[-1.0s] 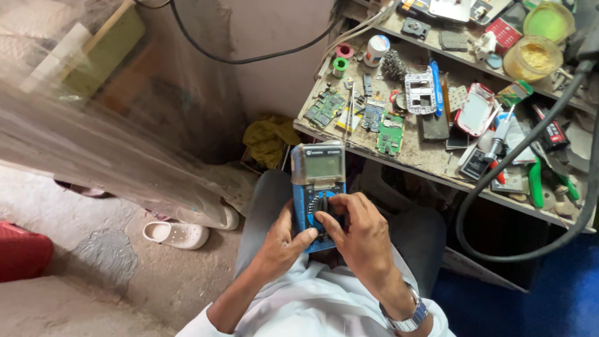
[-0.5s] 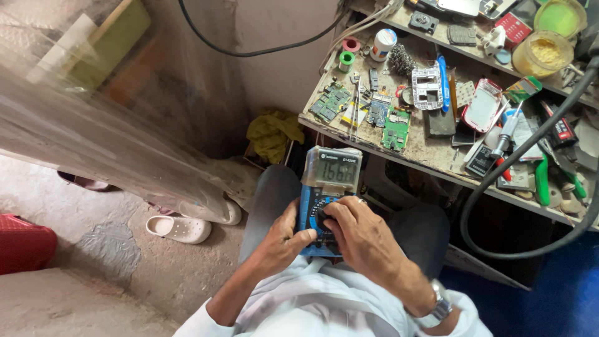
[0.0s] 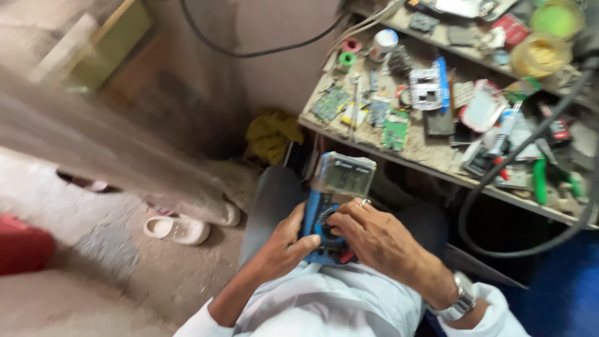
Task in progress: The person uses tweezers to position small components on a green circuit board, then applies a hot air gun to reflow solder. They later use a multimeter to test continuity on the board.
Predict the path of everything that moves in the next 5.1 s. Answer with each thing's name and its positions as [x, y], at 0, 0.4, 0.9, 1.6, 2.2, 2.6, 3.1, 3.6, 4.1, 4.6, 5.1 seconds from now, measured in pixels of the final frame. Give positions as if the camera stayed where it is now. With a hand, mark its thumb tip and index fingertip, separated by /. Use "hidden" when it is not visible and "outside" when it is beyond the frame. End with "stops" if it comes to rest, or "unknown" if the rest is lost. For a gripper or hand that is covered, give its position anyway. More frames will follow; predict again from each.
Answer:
blue digital multimeter: [337, 207] [404, 224] outside [568, 160] stops
red test probe with lead: hidden hidden [326, 262] [279, 241] [367, 237] [404, 231] [418, 215] [465, 180] [431, 155] [427, 149] [428, 144]
black test probe with lead: hidden hidden hidden hidden hidden [384, 225] [392, 216] [408, 164] [368, 122] [366, 126] [367, 127]
left hand: [316, 238]/[317, 204] [344, 261]/[361, 206] [283, 250]/[291, 237] [283, 238]/[283, 216] [415, 312]/[450, 298] [377, 223]/[388, 200] [381, 222]/[391, 205] [389, 154]/[404, 132] [379, 125]/[388, 108] [374, 132]/[385, 114] [374, 134]/[384, 115]
right hand: [338, 238]/[335, 220] [420, 258]/[409, 219] outside [584, 179]/[596, 179] [337, 241]/[343, 219] [420, 241]/[403, 231] [419, 238]/[429, 210] [449, 170]/[461, 171] [412, 136]/[417, 131] [412, 133]/[415, 128] [414, 133]/[412, 143]

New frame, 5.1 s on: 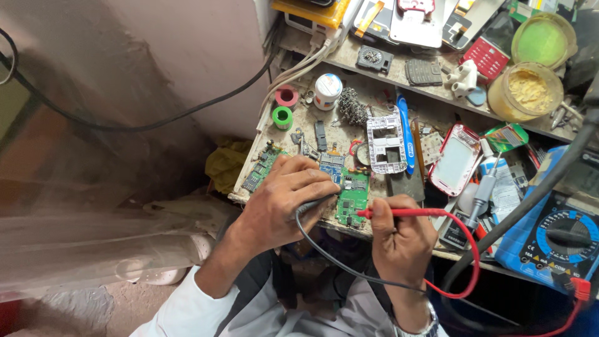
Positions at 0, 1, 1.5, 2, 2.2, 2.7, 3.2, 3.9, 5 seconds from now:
red test probe with lead: [397, 213] [388, 214] stops
right hand: [378, 200]/[378, 207] [364, 200]/[369, 207] [363, 200]/[368, 207] [363, 205]/[369, 212] [363, 203]/[368, 210] stops

